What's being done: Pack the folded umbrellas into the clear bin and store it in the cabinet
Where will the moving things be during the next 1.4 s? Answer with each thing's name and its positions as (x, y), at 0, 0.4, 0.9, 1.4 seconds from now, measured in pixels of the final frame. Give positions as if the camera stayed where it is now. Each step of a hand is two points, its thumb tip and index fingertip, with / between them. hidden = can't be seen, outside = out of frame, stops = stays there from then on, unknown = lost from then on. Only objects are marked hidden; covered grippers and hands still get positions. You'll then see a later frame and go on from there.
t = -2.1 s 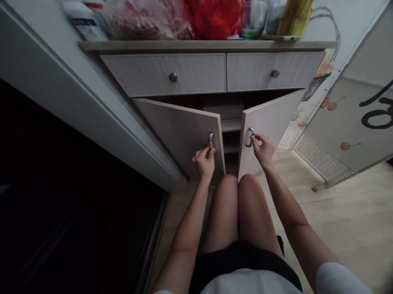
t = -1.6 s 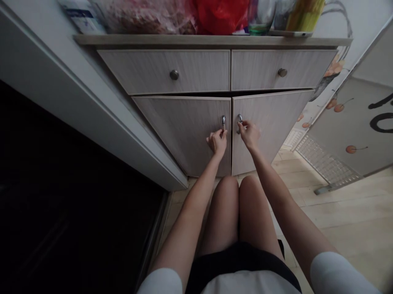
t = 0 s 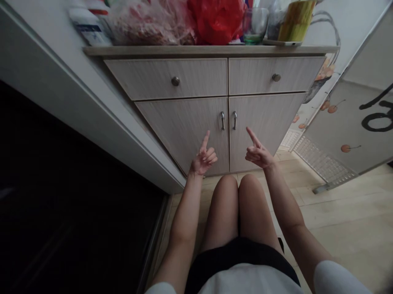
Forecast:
left hand: (209, 147)/(210, 133) (210, 145)/(214, 137) (218, 145)/(218, 136) (225, 123)/(227, 121)
right hand: (246, 150)/(242, 132) (243, 144)/(243, 132) (240, 144)/(239, 133) (232, 118)/(231, 119)

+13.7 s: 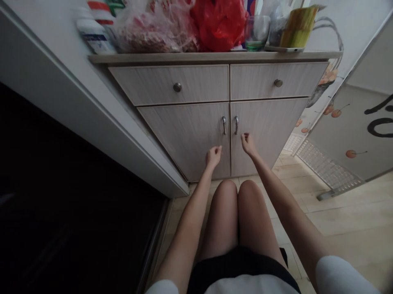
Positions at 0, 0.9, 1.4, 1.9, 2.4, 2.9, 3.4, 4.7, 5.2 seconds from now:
light wood cabinet door: (192, 142) (192, 142) (192, 142) (192, 142) (193, 141) (193, 144) (189, 155) (128, 177) (124, 177)
light wood cabinet door: (264, 136) (264, 136) (264, 136) (264, 136) (263, 137) (265, 139) (273, 145) (323, 159) (330, 158)
left hand: (221, 146)/(222, 152) (214, 124)/(223, 141) unknown

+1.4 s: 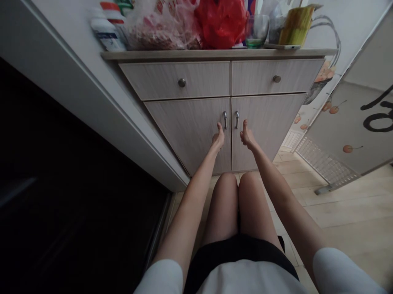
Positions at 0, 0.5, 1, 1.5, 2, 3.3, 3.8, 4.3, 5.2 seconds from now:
light wood cabinet door: (196, 137) (196, 137) (195, 135) (195, 138) (192, 147) (135, 167) (133, 166) (130, 165) (130, 165)
light wood cabinet door: (263, 131) (263, 131) (262, 132) (264, 134) (271, 138) (317, 151) (324, 150) stops
right hand: (246, 119)/(240, 135) (242, 119)/(240, 131) (234, 115)/(233, 118) (237, 121)/(236, 122) (253, 136)/(252, 137) (352, 161)/(348, 160) (361, 158)/(363, 161) unknown

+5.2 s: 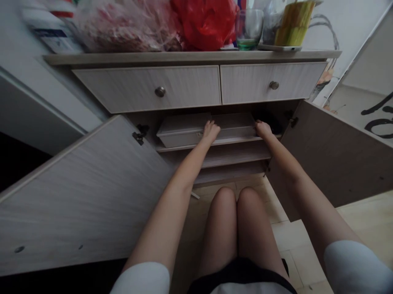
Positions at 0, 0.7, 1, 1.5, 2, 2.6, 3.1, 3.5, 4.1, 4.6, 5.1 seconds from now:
clear plastic bin: (235, 127) (244, 147) (242, 179) (238, 197) (237, 193) (238, 189) (236, 188) (235, 188) stops
black plaid folded umbrella: (260, 125) (260, 125) (260, 125) (260, 125) (260, 125) (260, 125) (255, 125) (253, 126) (239, 177) (235, 179) (233, 178)
left hand: (219, 131)/(219, 134) (219, 155)/(222, 155) (212, 190)/(217, 189) (209, 211)/(213, 208) (209, 193)/(210, 182) (207, 192)/(210, 183) (205, 192)/(206, 184) stops
right hand: (256, 128)/(254, 128) (274, 152)/(272, 154) (276, 185)/(272, 186) (273, 200)/(269, 203) (268, 199)/(266, 193) (257, 133)/(262, 128) (253, 136)/(262, 125) (257, 130)/(260, 124) (258, 178)/(254, 172) (256, 181)/(248, 176) (252, 177)/(245, 174)

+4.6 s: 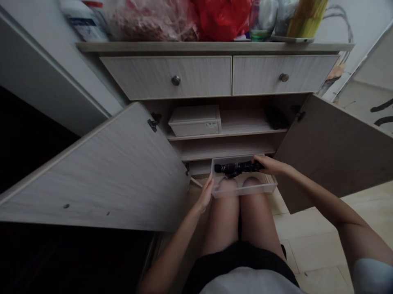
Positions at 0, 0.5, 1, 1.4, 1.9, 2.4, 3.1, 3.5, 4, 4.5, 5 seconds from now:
navy plaid folded umbrella: (273, 118) (273, 118) (273, 118) (270, 116) (267, 118) (251, 138) (238, 175) (238, 176) (241, 176) stops
dark folded umbrella: (281, 118) (281, 118) (281, 118) (281, 118) (281, 118) (281, 118) (281, 118) (281, 118) (281, 118) (276, 116) (266, 118)
right hand: (260, 170)/(252, 165) (256, 166)/(250, 164) (273, 124)/(278, 119) (270, 126)/(270, 120) (268, 128)/(272, 120) (266, 146)/(263, 138) (258, 177)/(250, 170) (256, 178)/(251, 171) (274, 128)/(279, 121) (274, 125)/(277, 123) (265, 125)/(275, 119)

